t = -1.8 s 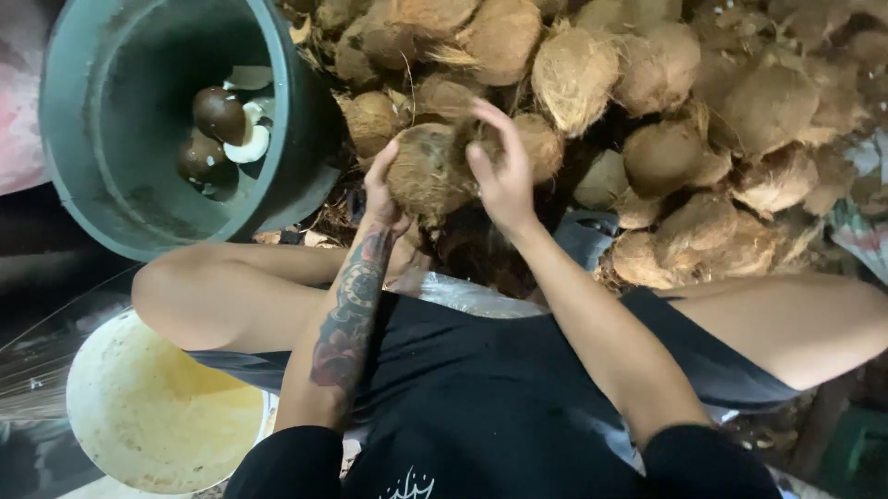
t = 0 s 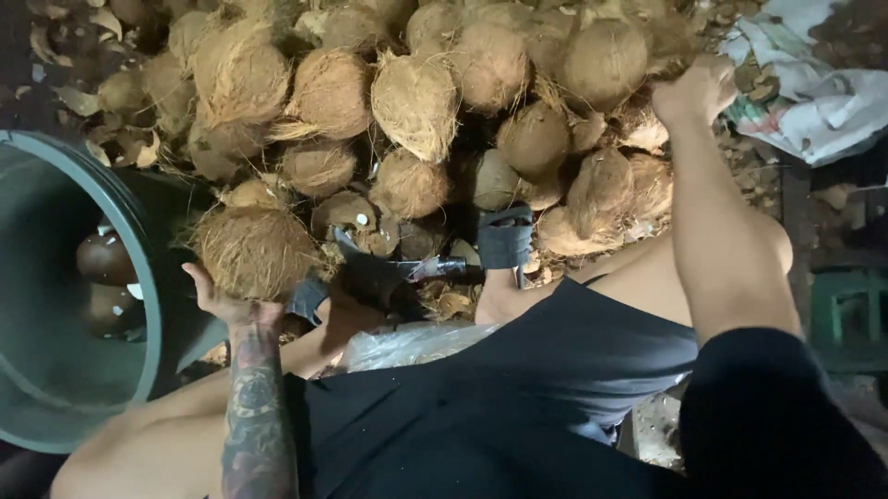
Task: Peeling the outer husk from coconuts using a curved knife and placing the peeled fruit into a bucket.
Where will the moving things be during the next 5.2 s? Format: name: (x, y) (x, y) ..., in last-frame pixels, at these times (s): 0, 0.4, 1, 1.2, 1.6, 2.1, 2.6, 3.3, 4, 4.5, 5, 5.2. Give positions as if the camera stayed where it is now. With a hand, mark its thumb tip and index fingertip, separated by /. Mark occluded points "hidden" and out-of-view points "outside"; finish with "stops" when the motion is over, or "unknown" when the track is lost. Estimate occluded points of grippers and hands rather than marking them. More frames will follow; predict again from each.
brown coconut with white chipped spots when peeled: (254, 252) (254, 241) (247, 244) (289, 259) (306, 248) (309, 245) (318, 244) (299, 259) (303, 257) (309, 263) (313, 257) (286, 250)
curved knife: (388, 273) (388, 273) (373, 236) (380, 254) (381, 277) (370, 277) (496, 368) (390, 293) (396, 274) (367, 279) (498, 347) (408, 273)
left hand: (190, 257)/(236, 219) (181, 251)/(228, 214) (187, 264)/(226, 230) (239, 256)/(275, 234) (257, 249)/(286, 229) (264, 246)/(289, 226) (268, 245)/(287, 231) (241, 261)/(276, 238) (245, 256)/(280, 232) (266, 252)/(302, 231) (264, 258)/(289, 238) (227, 262)/(262, 230)
right hand: (668, 92)/(702, 62) (438, 270)/(426, 237) (413, 286)/(404, 264) (396, 333)/(397, 318) (412, 325)/(417, 322) (407, 320)/(415, 318) (392, 354)/(397, 351) (394, 335)/(398, 344) (413, 322)/(426, 327) (415, 306)/(421, 311) (399, 330)/(406, 330) (420, 317)/(427, 320)

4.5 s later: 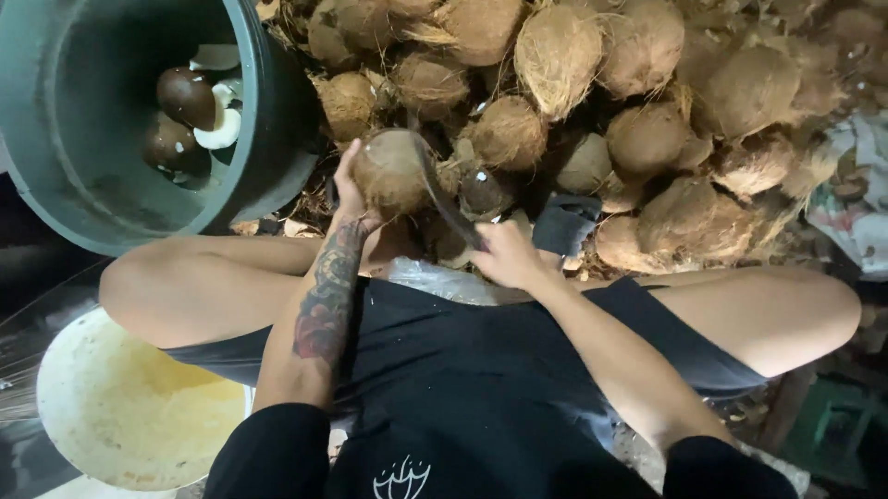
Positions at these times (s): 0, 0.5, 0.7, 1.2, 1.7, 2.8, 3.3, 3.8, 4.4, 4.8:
brown coconut with white chipped spots when peeled: (393, 172) (394, 168) (376, 151) (396, 161) (400, 154) (382, 163) (379, 150) (387, 159) (390, 164) (391, 166)
curved knife: (447, 205) (566, 304) (474, 220) (458, 212) (531, 116) (460, 191) (483, 223) (447, 208) (473, 216) (583, 330)
left hand: (364, 142)/(395, 140) (354, 150)/(378, 143) (323, 138)/(360, 123) (358, 146)/(383, 140) (362, 150)/(390, 142) (332, 137)/(375, 127) (329, 137)/(357, 120) (347, 138)/(373, 134) (346, 139)/(375, 136) (349, 137)/(383, 135)
right hand: (483, 246)/(485, 253) (480, 255)/(483, 258) (471, 263)/(475, 271) (469, 255)/(481, 263) (469, 225)/(468, 220) (473, 257)/(484, 262) (475, 265)/(478, 273) (460, 255)/(472, 261) (474, 258)/(484, 262) (482, 267)/(481, 257)

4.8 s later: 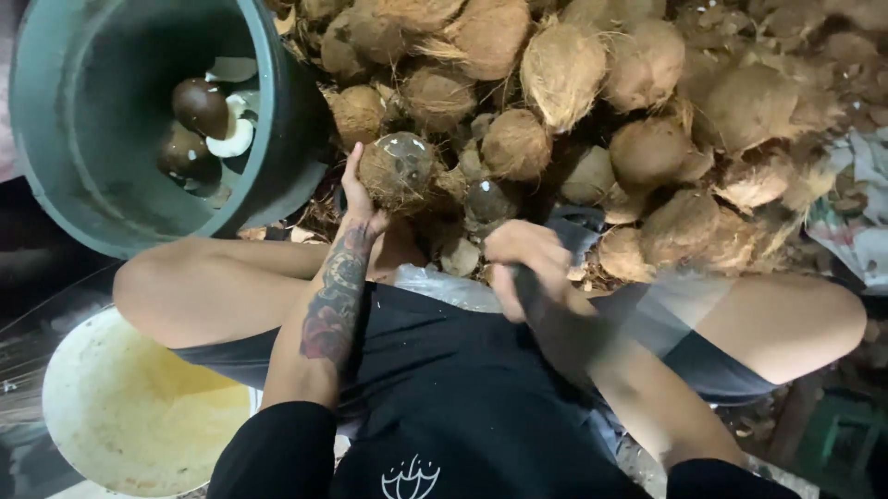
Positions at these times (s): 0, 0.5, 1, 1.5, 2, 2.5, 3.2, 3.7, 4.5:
brown coconut with white chipped spots when peeled: (400, 171) (402, 168) (399, 167) (386, 154) (388, 153) (407, 169) (398, 158) (402, 173) (409, 171)
curved knife: (590, 333) (628, 320) (575, 208) (497, 172) (486, 209) (462, 218) (704, 217) (541, 179) (553, 272)
left hand: (360, 142)/(392, 140) (361, 142)/(394, 141) (352, 144)/(382, 136) (333, 140)/(375, 127) (345, 142)/(381, 128) (371, 147)/(395, 138) (363, 138)/(399, 140) (371, 142)/(397, 145) (376, 147)/(401, 153)
right hand: (490, 269)/(489, 259) (490, 255)/(488, 264) (484, 263)/(497, 274) (484, 248)/(494, 259) (481, 262)/(483, 265) (471, 265)/(480, 273) (512, 251)/(515, 246) (509, 265)/(508, 268) (477, 255)/(484, 261)

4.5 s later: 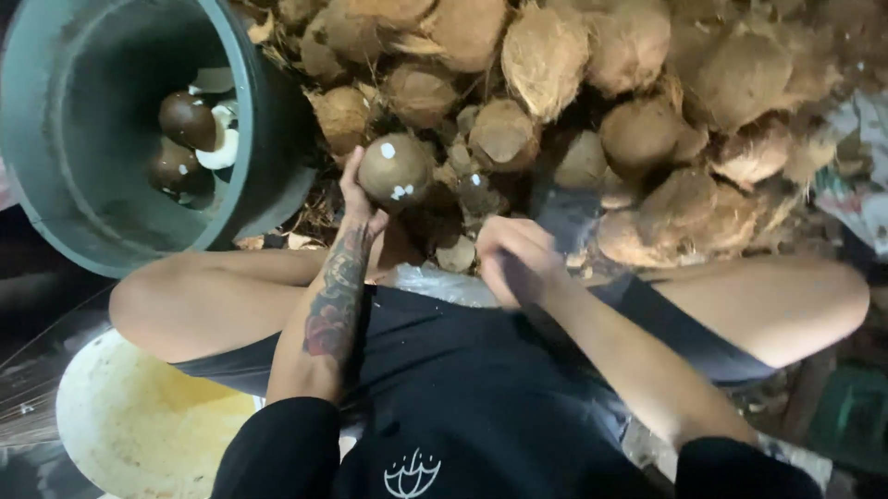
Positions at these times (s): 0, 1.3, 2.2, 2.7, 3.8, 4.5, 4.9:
brown coconut with white chipped spots when peeled: (395, 169) (375, 155) (386, 166) (386, 175) (377, 157) (370, 152) (375, 173)
curved knife: (544, 263) (468, 179) (491, 229) (668, 312) (502, 163) (481, 180) (482, 222)
left hand: (359, 147)/(386, 151) (331, 142)/(370, 135) (361, 146)/(378, 147) (352, 149)/(379, 149) (331, 146)/(371, 131) (327, 134)/(362, 129) (352, 137)/(371, 142)
right hand: (466, 251)/(473, 256) (482, 249)/(484, 254) (459, 248)/(462, 251) (484, 255)/(481, 272) (456, 268)/(462, 269) (465, 263)/(472, 283) (471, 249)/(480, 255)

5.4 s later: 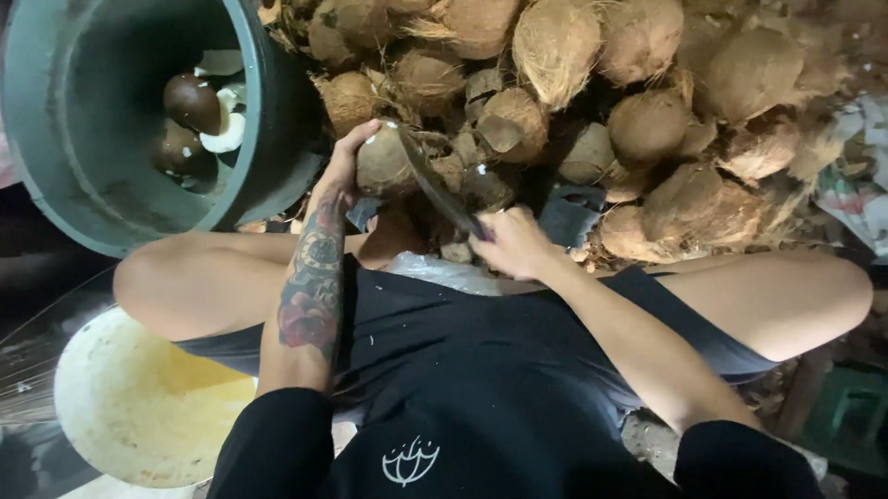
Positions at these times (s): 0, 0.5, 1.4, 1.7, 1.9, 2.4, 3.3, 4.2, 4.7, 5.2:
brown coconut with white chipped spots when peeled: (388, 161) (396, 161) (395, 156) (391, 143) (390, 157) (395, 153) (376, 162) (121, 54) (200, 149) (222, 186)
curved knife: (438, 191) (688, 279) (446, 201) (513, 130) (688, 276) (515, 147) (460, 158) (441, 197) stops
left hand: (377, 119)/(393, 134) (368, 126)/(392, 135) (365, 127)/(392, 128) (343, 123)/(387, 116) (356, 126)/(386, 126) (351, 127)/(394, 114) (343, 133)/(372, 134) (87, 171)/(100, 173) (134, 200)/(151, 202) (139, 200)/(161, 206)
right hand: (492, 257)/(487, 244) (496, 241)/(496, 251) (470, 258)/(482, 263) (473, 215)/(478, 221) (488, 238)/(489, 243) (471, 227)/(473, 226) (486, 197)/(486, 168) (157, 76)/(145, 21) (256, 161)/(215, 151) (268, 177)/(241, 181)

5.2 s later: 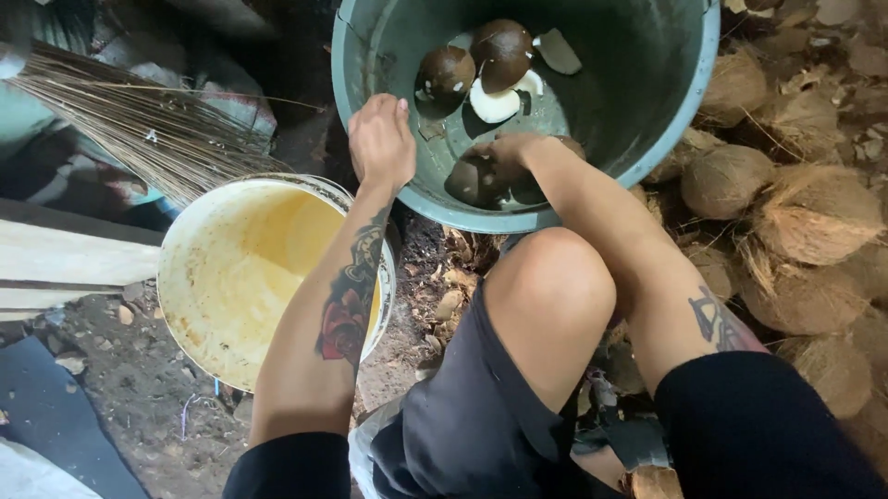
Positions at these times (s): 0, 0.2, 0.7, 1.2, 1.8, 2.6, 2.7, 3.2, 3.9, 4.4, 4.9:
brown coconut with white chipped spots when peeled: (479, 176) (468, 155) stops
round hairy coconut: (764, 431) (764, 431) (764, 431) (764, 431) (755, 416) outside outside outside outside (686, 457) (792, 489)
left hand: (401, 102)/(403, 116) (410, 98)/(408, 123) (471, 34)/(476, 46) (687, 279)/(680, 274) (656, 308)/(652, 302) (691, 334)/(698, 344) (700, 361)/(709, 360) (674, 365)/(695, 379) (650, 421)/(689, 401) (629, 310)/(641, 316) (691, 321)/(700, 330)
right hand: (496, 184)/(467, 155) (496, 149)/(492, 132) (766, 174)/(759, 168) (744, 396)/(752, 407) (648, 342)/(720, 365) (769, 458)/(761, 409) (794, 438)/(734, 411) outside/(859, 477) (792, 406)/(762, 400) (644, 390)/(653, 370) (796, 444)/(789, 441)

